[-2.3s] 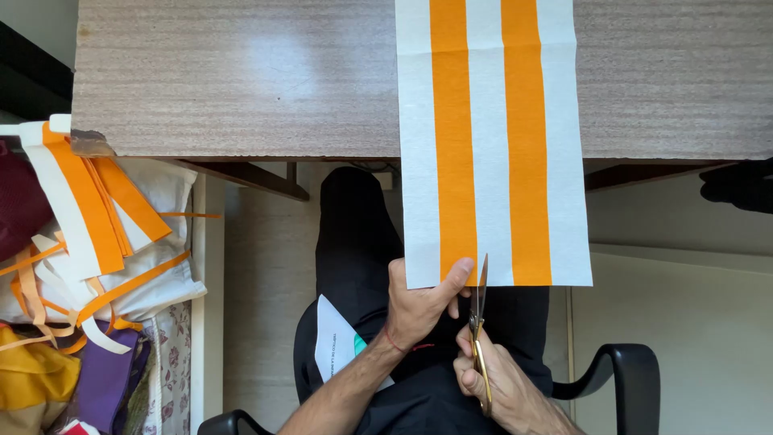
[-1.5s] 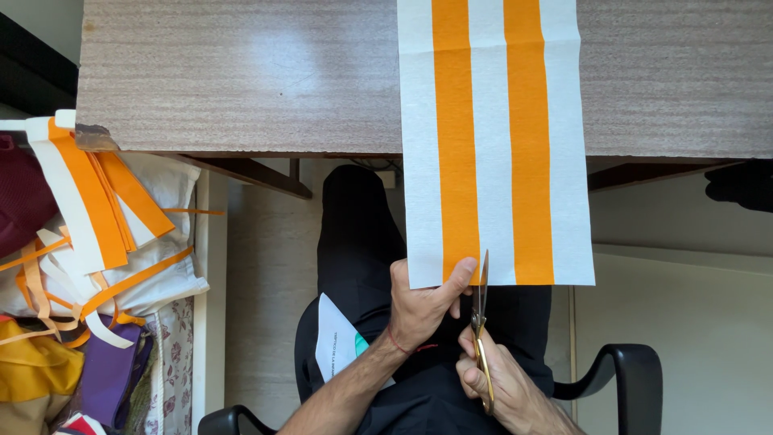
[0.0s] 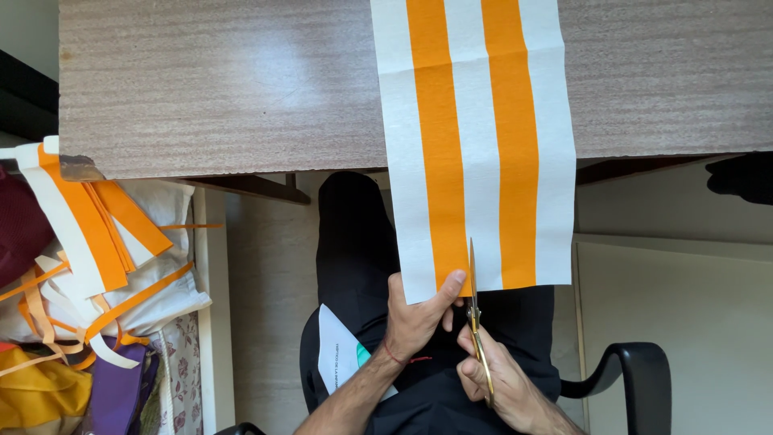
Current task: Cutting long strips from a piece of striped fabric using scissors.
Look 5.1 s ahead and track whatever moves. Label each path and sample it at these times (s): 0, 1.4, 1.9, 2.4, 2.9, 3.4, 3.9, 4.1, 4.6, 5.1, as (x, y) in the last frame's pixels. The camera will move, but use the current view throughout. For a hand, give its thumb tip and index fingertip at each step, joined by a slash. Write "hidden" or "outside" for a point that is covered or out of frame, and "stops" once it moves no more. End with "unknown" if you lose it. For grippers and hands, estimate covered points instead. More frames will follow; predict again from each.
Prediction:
orange and white striped fabric: (475, 109) (469, 101) (469, 94) (470, 83) (471, 95) (472, 103) (472, 101) (472, 96) (471, 84) (472, 89)
gold-handled scissors: (473, 317) (473, 303) (473, 301) (472, 306) (475, 294) stops
left hand: (461, 273)/(456, 302) (458, 275)/(441, 308) (456, 273)/(441, 305) (446, 263)/(452, 254) (454, 279)/(463, 265) (457, 284)/(472, 264) (456, 282)/(471, 262) (457, 282)/(471, 260) (382, 273)/(378, 211) (445, 225)/(431, 168)
right hand: (465, 362)/(467, 359) (459, 350)/(465, 347) (457, 344)/(468, 343) (476, 345)/(469, 355) (466, 338)/(438, 316) (466, 339)/(440, 290) (463, 335)/(442, 292) (463, 331)/(443, 291) (473, 332)/(448, 299) (474, 336)/(439, 304)

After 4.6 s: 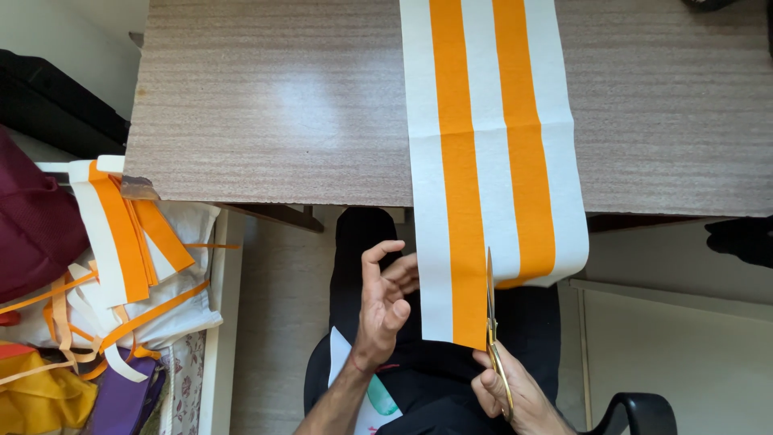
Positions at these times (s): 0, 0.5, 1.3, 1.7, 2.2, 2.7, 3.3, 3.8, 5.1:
orange and white striped fabric: (494, 145) (495, 149) (484, 154) (485, 152) (485, 153) (494, 161) (493, 161) (501, 169) (505, 179)
gold-handled scissors: (492, 331) (491, 332) (486, 327) (484, 328) (483, 325) (487, 323) (485, 322) (488, 315) (488, 308)
left hand: (406, 305)/(402, 248) (465, 265)/(454, 213) (459, 275)/(444, 218) (458, 275)/(444, 218) (459, 275)/(442, 218) (465, 288)/(450, 229) (464, 289)/(450, 230) (468, 301)/(455, 242) (467, 310)/(456, 253)
right hand: (483, 370)/(458, 337) (485, 374)/(450, 341) (478, 366)/(446, 330) (476, 369)/(447, 335) (466, 367)/(448, 360) (476, 364)/(444, 335) (464, 360)/(447, 342) (476, 353)/(450, 325) (474, 345)/(451, 315)

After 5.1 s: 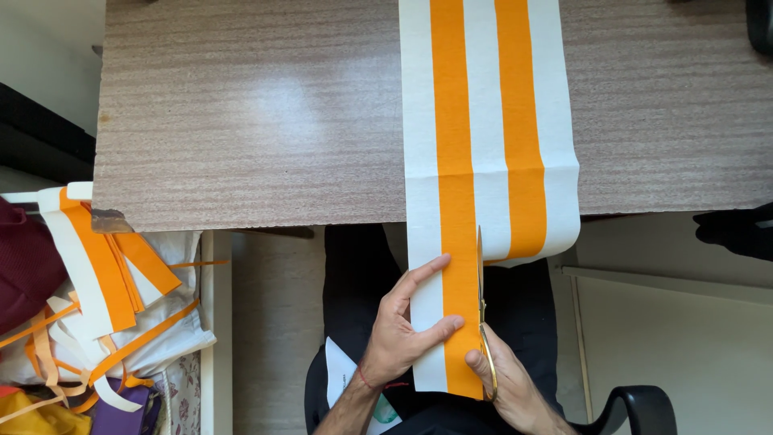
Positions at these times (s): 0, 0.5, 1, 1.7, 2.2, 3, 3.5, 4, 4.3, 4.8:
orange and white striped fabric: (490, 181) (488, 179) (491, 181) (485, 156) (475, 142) (476, 120) (474, 136) (473, 142) stops
gold-handled scissors: (482, 311) (480, 310) (486, 302) (478, 290) (477, 284) (473, 262) (469, 278) stops
left hand: (461, 318)/(446, 259) (459, 318)/(443, 260) (463, 327)/(448, 266) (452, 229)/(427, 161) (450, 234)/(421, 162) (451, 227)/(420, 139) (452, 243)/(413, 167) (450, 247)/(412, 170) stops
right hand: (470, 351)/(446, 319) (463, 348)/(443, 319) (477, 343)/(447, 313) (481, 328)/(470, 340) (477, 319)/(468, 334) (472, 296)/(445, 305) (470, 316)/(459, 330) (461, 319)/(441, 324) (454, 319)/(437, 323) (452, 319)/(433, 323)

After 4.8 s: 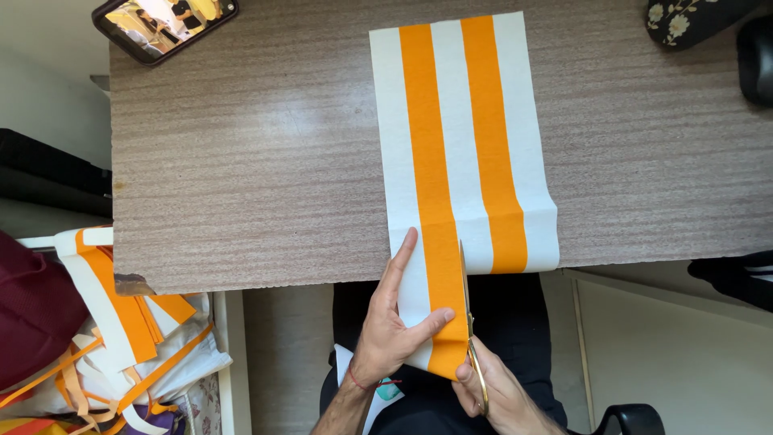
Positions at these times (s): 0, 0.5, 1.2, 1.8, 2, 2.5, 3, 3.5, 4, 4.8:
orange and white striped fabric: (470, 208) (479, 220) (481, 222) (488, 229) (488, 229) (485, 228) (487, 233) (485, 233) (479, 237) (472, 242)
gold-handled scissors: (469, 325) (475, 318) (472, 319) (478, 312) (477, 312) (476, 311) (477, 303) stops
left hand: (450, 311)/(411, 233) (456, 324)/(422, 243) (455, 326)/(420, 247) (459, 335)/(429, 254) (458, 334)/(429, 253) (457, 335)/(428, 253) (457, 345)/(428, 263) (459, 345)/(429, 264) (457, 356)/(431, 272) (453, 364)/(427, 282)
right hand: (458, 368)/(439, 361) (469, 358)/(441, 330) (463, 359)/(439, 333) (468, 354)/(440, 324) (465, 351)/(439, 317) (460, 349)/(437, 319) (470, 342)/(442, 325) (464, 340)/(438, 320) (469, 343)/(445, 323) (459, 341)/(435, 319)

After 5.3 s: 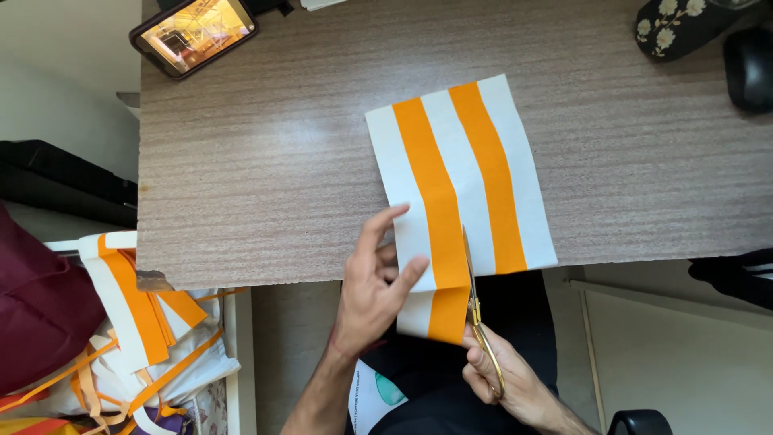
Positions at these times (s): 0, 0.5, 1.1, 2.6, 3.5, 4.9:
orange and white striped fabric: (469, 230) (477, 224) (474, 229) (477, 229) (478, 235) (475, 247)
gold-handled scissors: (475, 309) (473, 309) (470, 311) (471, 309) (476, 303) (482, 291)
left hand: (427, 258)/(408, 209) (462, 289)/(424, 203) (459, 294)/(421, 212) (460, 313)/(425, 229) (464, 329)/(432, 243) (470, 358)/(440, 264)
right hand: (467, 347)/(458, 354) (470, 353)/(469, 355) (462, 351)/(464, 354) (457, 342)/(435, 322) (460, 335)/(436, 318) (478, 330)/(448, 307)

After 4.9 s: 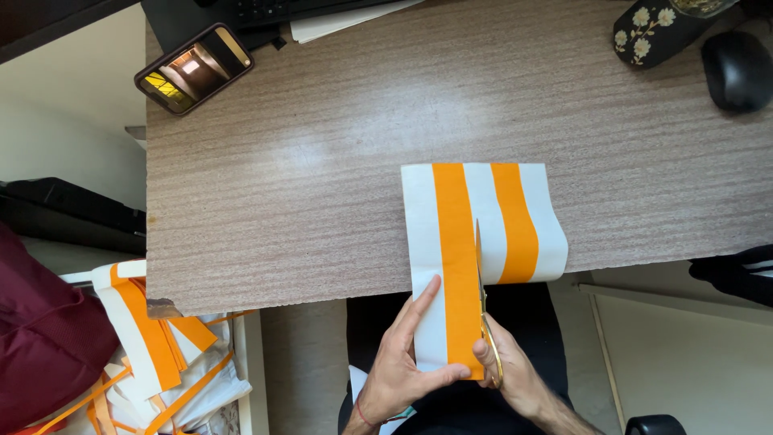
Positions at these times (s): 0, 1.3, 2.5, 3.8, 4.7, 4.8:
orange and white striped fabric: (471, 260) (468, 266) (458, 176) (450, 163) (455, 168) (456, 168)
gold-handled scissors: (482, 302) (480, 298) (451, 142) (449, 128) (450, 117) (448, 115)
left hand: (470, 372)/(437, 279) (471, 385)/(435, 291) (413, 189)/(360, 116) (421, 46)/(404, 47) (432, 59)/(411, 59) (433, 60)/(412, 60)
right hand: (479, 342)/(451, 320) (469, 335)/(446, 305) (440, 170)/(436, 190) (428, 166)/(429, 173) (428, 152)/(427, 165) (425, 144)/(422, 160)

